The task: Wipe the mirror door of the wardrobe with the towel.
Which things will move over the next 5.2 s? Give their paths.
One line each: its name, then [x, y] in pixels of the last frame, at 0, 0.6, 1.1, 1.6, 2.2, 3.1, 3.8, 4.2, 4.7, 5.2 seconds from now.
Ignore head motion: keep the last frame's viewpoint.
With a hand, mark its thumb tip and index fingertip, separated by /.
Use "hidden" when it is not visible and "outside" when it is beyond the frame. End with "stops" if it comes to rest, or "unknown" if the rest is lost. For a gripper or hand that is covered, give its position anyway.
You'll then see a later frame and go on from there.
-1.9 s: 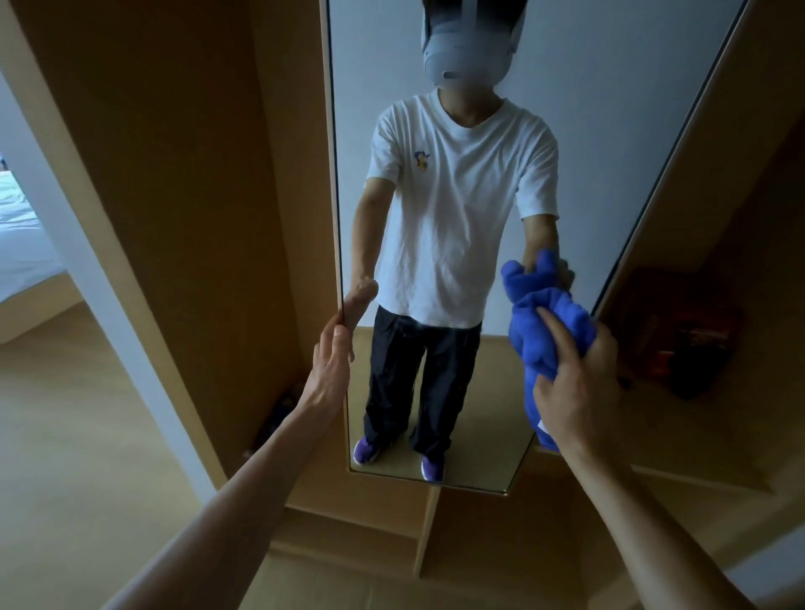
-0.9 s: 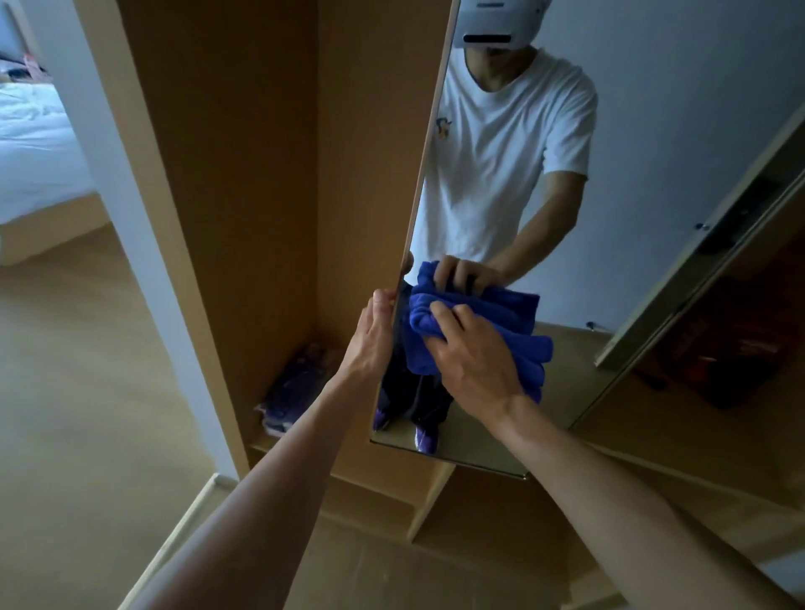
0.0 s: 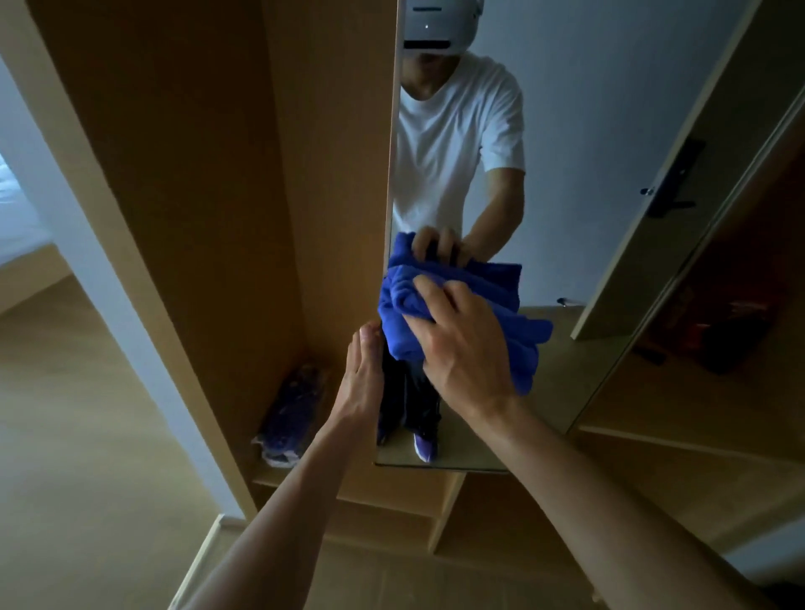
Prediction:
blue towel: [455, 321] [488, 315] [537, 319] [554, 365] [602, 355] [616, 375] [596, 353] [416, 353] [573, 362] [531, 332]
left hand: [364, 323]/[390, 319] [379, 343]/[382, 335] [389, 342]/[378, 327] [400, 351]/[378, 329] [400, 358]/[380, 333] [411, 367]/[380, 335] [426, 363]/[385, 324] [371, 341]/[393, 351] [431, 356]/[388, 324] [432, 346]/[387, 310]
right hand: [435, 326]/[416, 305] [479, 329]/[455, 295] [529, 339]/[507, 294] [542, 383]/[518, 340] [588, 372]/[563, 327] [608, 391]/[600, 350] [578, 346]/[607, 307] [401, 367]/[393, 324] [564, 382]/[540, 332] [515, 334]/[502, 317]

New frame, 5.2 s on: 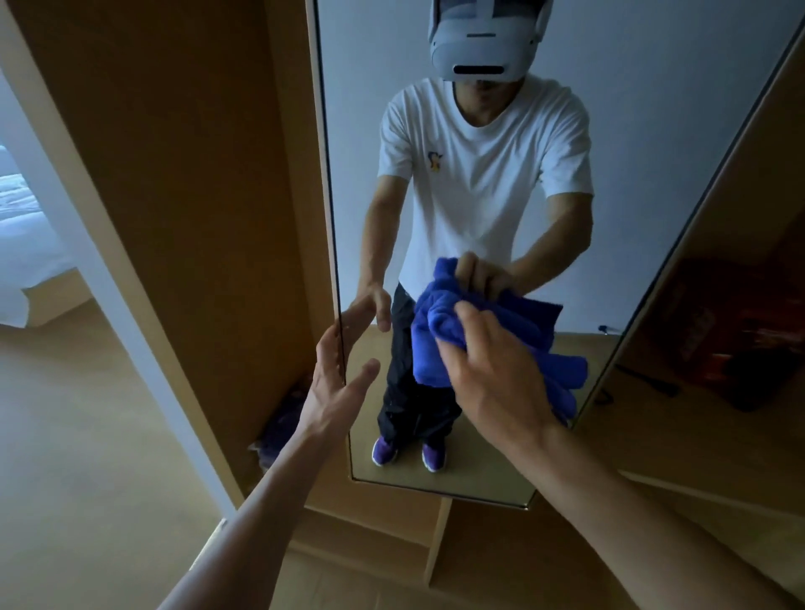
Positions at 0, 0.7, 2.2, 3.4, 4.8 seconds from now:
blue towel: [484, 348] [462, 325] [463, 422] [419, 395] [395, 424]
left hand: [382, 358]/[345, 319] [374, 369]/[350, 325] [345, 346]/[336, 321] [361, 429]/[346, 379] [329, 405]/[359, 403]
right hand: [467, 350]/[455, 331] [451, 335]/[436, 305] [443, 455]/[438, 398] [409, 408]/[401, 368] [382, 423]/[369, 406]

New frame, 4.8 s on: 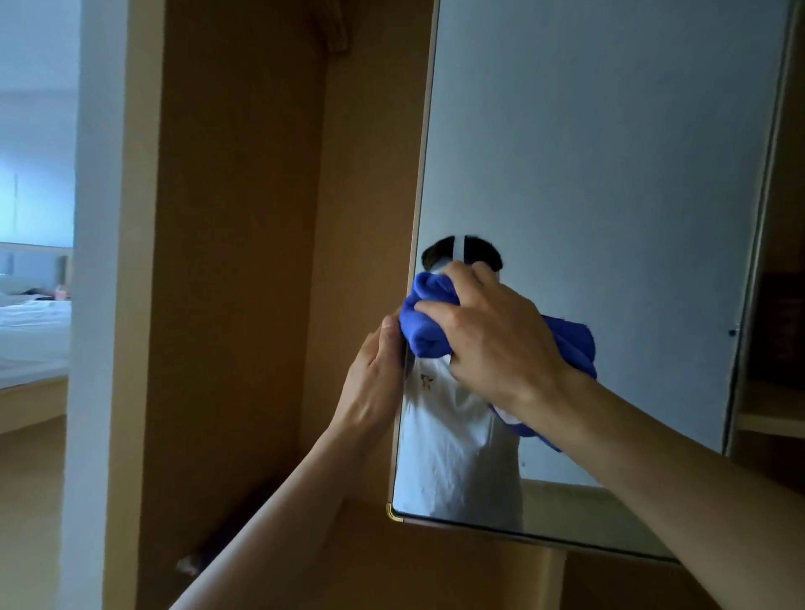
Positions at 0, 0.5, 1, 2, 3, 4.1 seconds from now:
blue towel: [484, 346] [483, 367] [495, 381] [613, 332] [646, 319] [703, 345]
left hand: [388, 309]/[429, 318] [382, 313]/[426, 315] [397, 320]/[431, 348] [447, 345]/[405, 326] [452, 344]/[404, 324] [448, 360]/[397, 327]
right hand: [464, 348]/[444, 320] [445, 378]/[423, 354] [458, 392]/[430, 365] [569, 323]/[551, 294] [611, 299]/[588, 274] [678, 329]/[650, 298]

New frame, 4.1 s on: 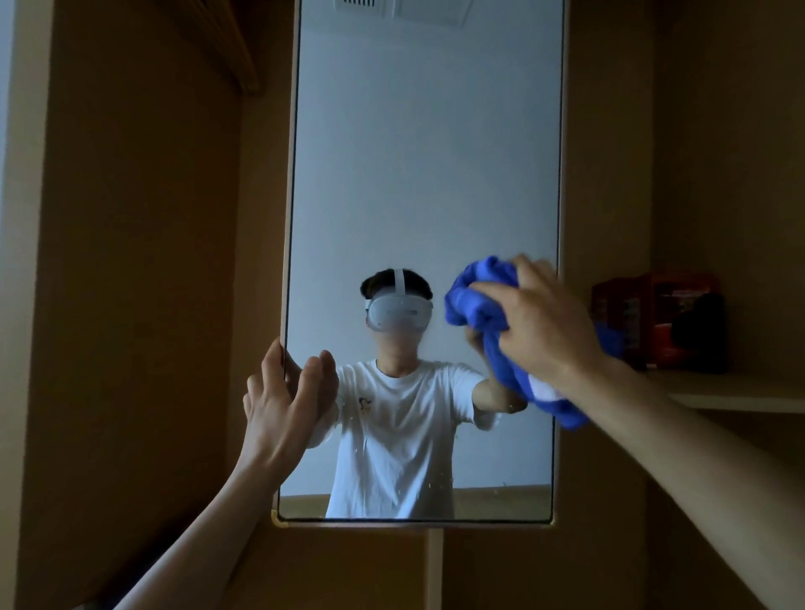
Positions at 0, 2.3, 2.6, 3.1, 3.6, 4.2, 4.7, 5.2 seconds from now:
blue towel: [518, 333] [363, 340] [324, 359] [335, 380] [340, 473] [351, 474] [370, 483] [403, 488]
left hand: [314, 361]/[280, 338] [274, 354]/[310, 373] [243, 357]/[288, 347] [227, 386]/[282, 378] [227, 398]/[287, 403] [249, 403]/[300, 405] [265, 411]/[299, 414] [269, 416]/[303, 427]
right hand: [501, 322]/[479, 299] [359, 313]/[357, 284] [310, 336]/[272, 322] [322, 364]/[292, 346] [311, 464]/[278, 435] [311, 473]/[291, 442] [338, 505]/[311, 472] [387, 514]/[352, 479]

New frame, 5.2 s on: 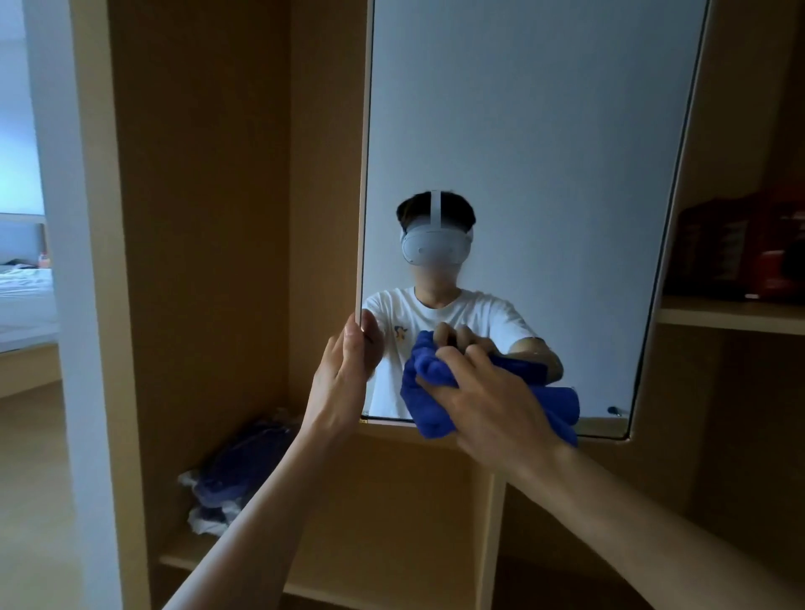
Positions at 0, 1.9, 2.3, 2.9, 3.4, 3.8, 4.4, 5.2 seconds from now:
blue towel: [478, 396] hidden [656, 364] [583, 344] [388, 379] [450, 368] [421, 408] [460, 439]

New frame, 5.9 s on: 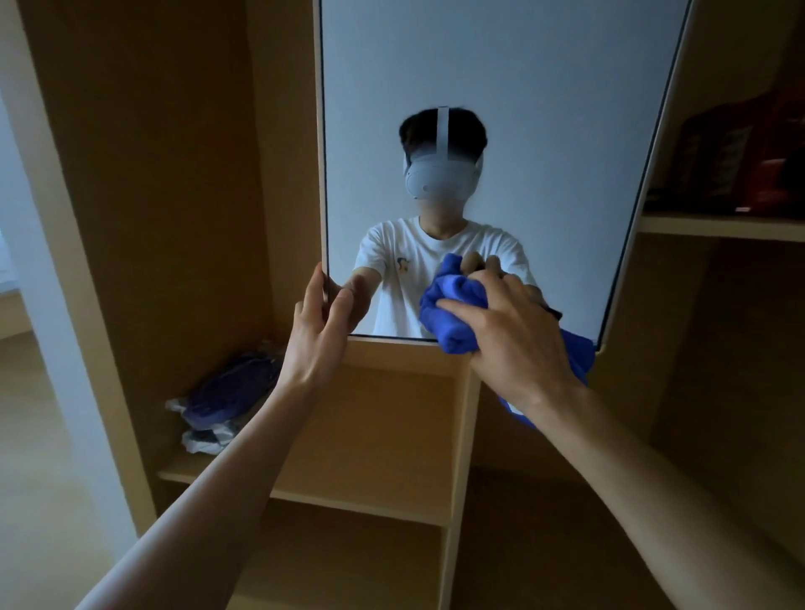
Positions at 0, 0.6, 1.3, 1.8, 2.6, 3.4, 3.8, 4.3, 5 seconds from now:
blue towel: [493, 333] [556, 340] [580, 388] [598, 367] [531, 364] [406, 375] [574, 395] [531, 404] [485, 232]
left hand: [345, 289]/[322, 261] [351, 285]/[319, 261] [372, 322]/[320, 288] [374, 326]/[322, 292] [349, 336]/[328, 295] [313, 301]/[344, 302] unknown
right hand: [471, 340]/[443, 308] [539, 347]/[506, 305] [567, 388]/[534, 341] [600, 366]/[586, 316] [537, 357]/[544, 323] [396, 358]/[386, 319] [575, 381]/[571, 336] [528, 379]/[521, 345] [463, 195]/[450, 179]

